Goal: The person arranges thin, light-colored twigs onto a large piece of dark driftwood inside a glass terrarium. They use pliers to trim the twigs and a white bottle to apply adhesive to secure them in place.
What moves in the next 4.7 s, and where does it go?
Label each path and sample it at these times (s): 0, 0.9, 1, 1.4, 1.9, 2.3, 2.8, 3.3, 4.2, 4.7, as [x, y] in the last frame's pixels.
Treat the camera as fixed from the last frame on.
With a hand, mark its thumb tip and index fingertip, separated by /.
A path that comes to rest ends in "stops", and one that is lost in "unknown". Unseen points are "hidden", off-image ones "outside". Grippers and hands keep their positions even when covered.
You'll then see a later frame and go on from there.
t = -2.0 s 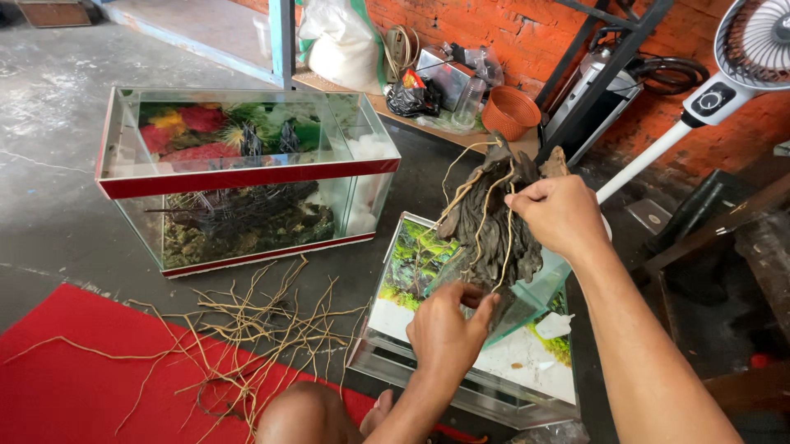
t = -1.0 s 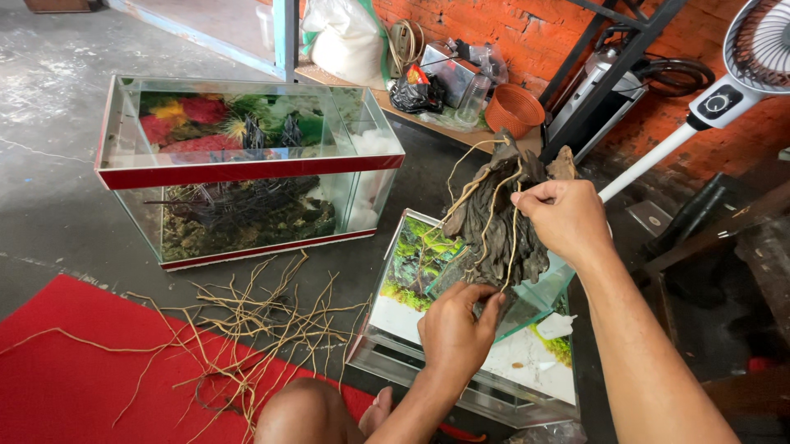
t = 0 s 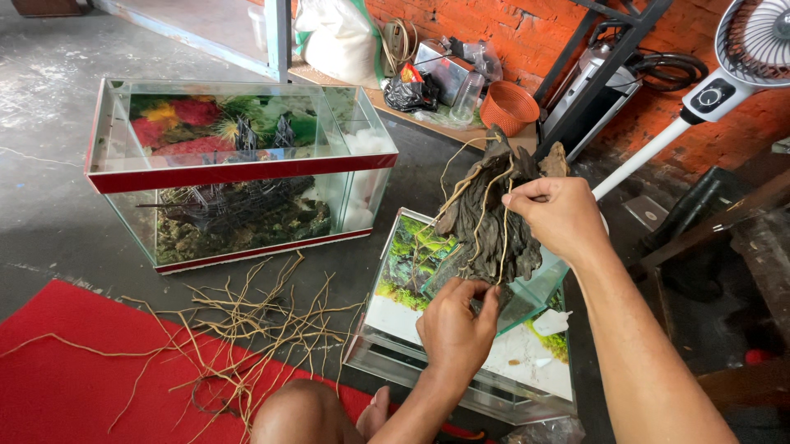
thin light-colored twig: [505, 244] [505, 248] [506, 247] [508, 243] [508, 244] [509, 245] [514, 208] [516, 208] [506, 202] [509, 201]
left hand: [497, 290]/[491, 294] [498, 290]/[493, 295] [500, 289]/[494, 295] [499, 290]/[495, 295] [499, 290]/[495, 294] [506, 295]/[494, 288] [527, 250]/[517, 230] [518, 242]/[512, 226] [510, 239]/[505, 220] [512, 239]/[505, 220]
right hand: [504, 197]/[507, 203] [545, 192]/[541, 198] [544, 191]/[544, 203] [526, 200]/[527, 206] [510, 201]/[523, 189] [506, 199]/[520, 190] [512, 203]/[526, 189] [521, 194]/[526, 186] [521, 188]/[534, 176] [516, 188]/[531, 177]

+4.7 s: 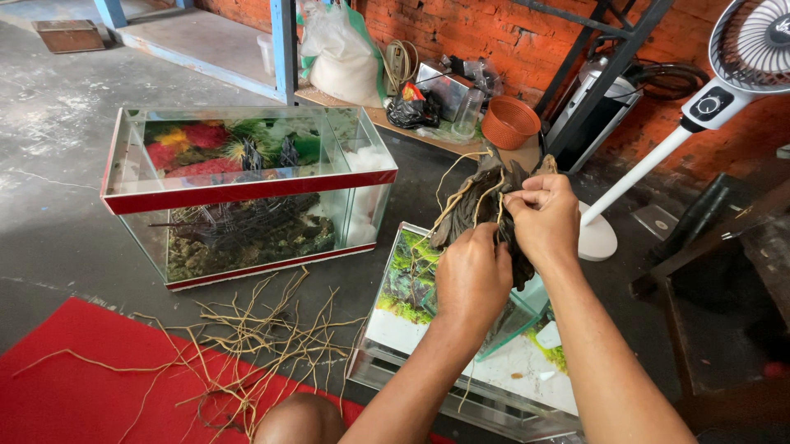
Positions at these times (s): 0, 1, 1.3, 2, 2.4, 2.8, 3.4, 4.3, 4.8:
thin light-colored twig: [500, 212] [500, 208] [502, 205] [502, 203] [501, 203] [503, 202] [506, 206] [499, 245] [498, 247]
left hand: [502, 249]/[495, 230] [503, 245]/[495, 231] [499, 242]/[490, 238] [503, 241]/[489, 240] [503, 241]/[491, 239] [502, 242]/[492, 235] [501, 241]/[494, 229] [483, 310]/[492, 273] [487, 297]/[491, 273]
right hand: [507, 199]/[522, 188] [558, 258]/[565, 254] [550, 323]/[535, 317] [515, 366]/[510, 358] [540, 340]/[547, 332] [511, 302]/[519, 288] [507, 293]/[511, 285] [499, 293]/[500, 278] [502, 294]/[499, 278]

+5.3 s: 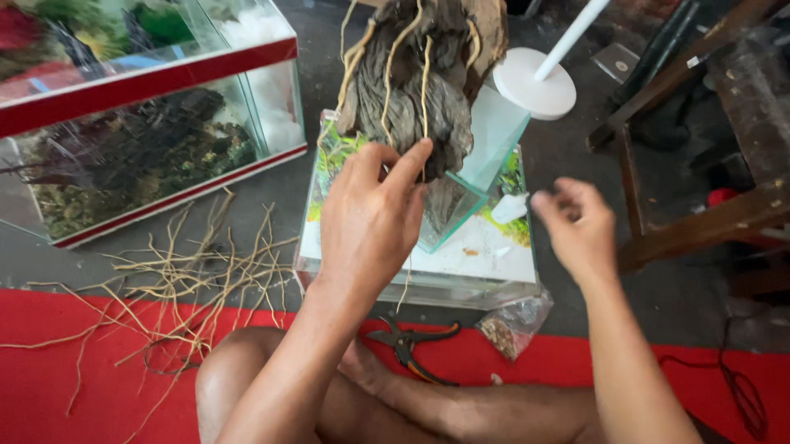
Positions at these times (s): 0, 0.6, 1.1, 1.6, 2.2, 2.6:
right hand: [540, 198]/[557, 183] [456, 101]/[465, 95] [410, 66]/[423, 74] [411, 64]/[415, 73] [409, 58]/[414, 64] [434, 59]/[440, 51]

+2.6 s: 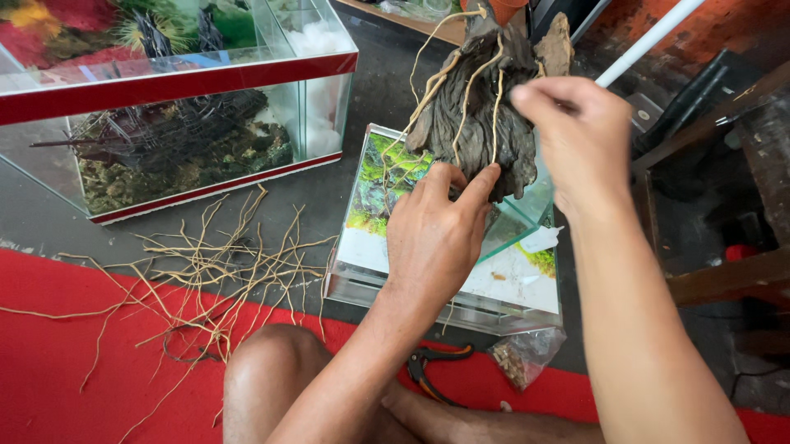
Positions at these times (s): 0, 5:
left hand: [482, 207]/[492, 167] [463, 206]/[481, 168]

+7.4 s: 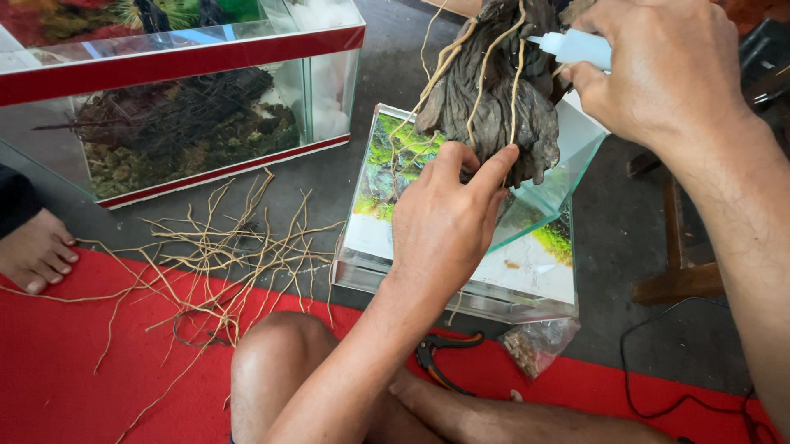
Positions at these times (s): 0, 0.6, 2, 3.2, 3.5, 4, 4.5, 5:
thin light-colored twig: [513, 112] [516, 113] [537, 120] [537, 116] [534, 113] [530, 113] stops
small white glue bottle: [578, 48] [617, 51] [582, 229] [605, 233] stops
black and orange pruning shears: [430, 349] [430, 349] [430, 349] [438, 350] [430, 347] [445, 352] [608, 331] [586, 253]
left hand: [501, 195]/[510, 149] [501, 194]/[510, 148] [522, 195]/[530, 150] [520, 194]/[530, 149] [517, 193]/[528, 150] [511, 203]/[525, 150] [508, 204]/[524, 151] [503, 204]/[523, 150]
right hand: [567, 73]/[582, 26] [599, 73]/[620, 32] [559, 236]/[577, 225] [443, 371]/[451, 339] [435, 369]/[446, 341] [450, 375]/[459, 344] [591, 360]/[584, 314] [591, 293]/[596, 238]

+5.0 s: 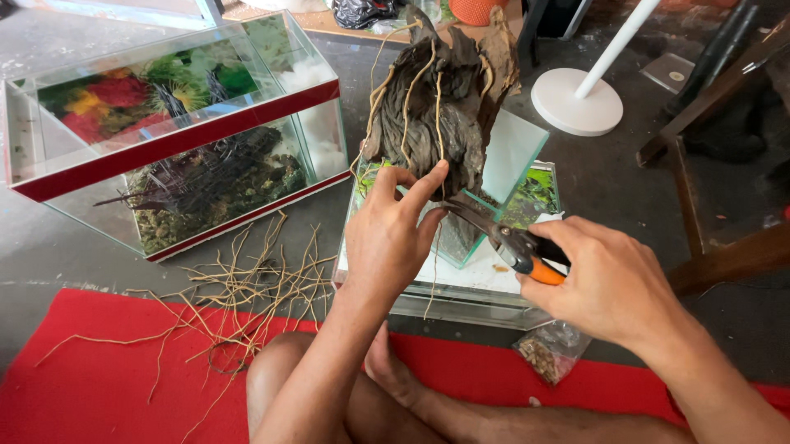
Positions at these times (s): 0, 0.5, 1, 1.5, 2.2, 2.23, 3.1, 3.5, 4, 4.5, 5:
small white glue bottle: [548, 220] [548, 220] [548, 220] [548, 220] [548, 220] [548, 220] [548, 220] [548, 220] [548, 220] [546, 227] [567, 206]
black and orange pruning shears: [513, 244] [513, 238] [515, 237] [517, 233] [518, 231] [518, 231] [497, 364] [467, 363] [461, 373] stops
right hand: [525, 280]/[531, 231] [527, 273]/[533, 221] [536, 270]/[535, 223] [538, 263]/[544, 216] [539, 261]/[557, 236] [539, 261]/[558, 236] [511, 392]/[500, 357] [474, 388]/[478, 353] [457, 362]/[463, 359] [537, 244]/[562, 213] [557, 220]/[565, 192]

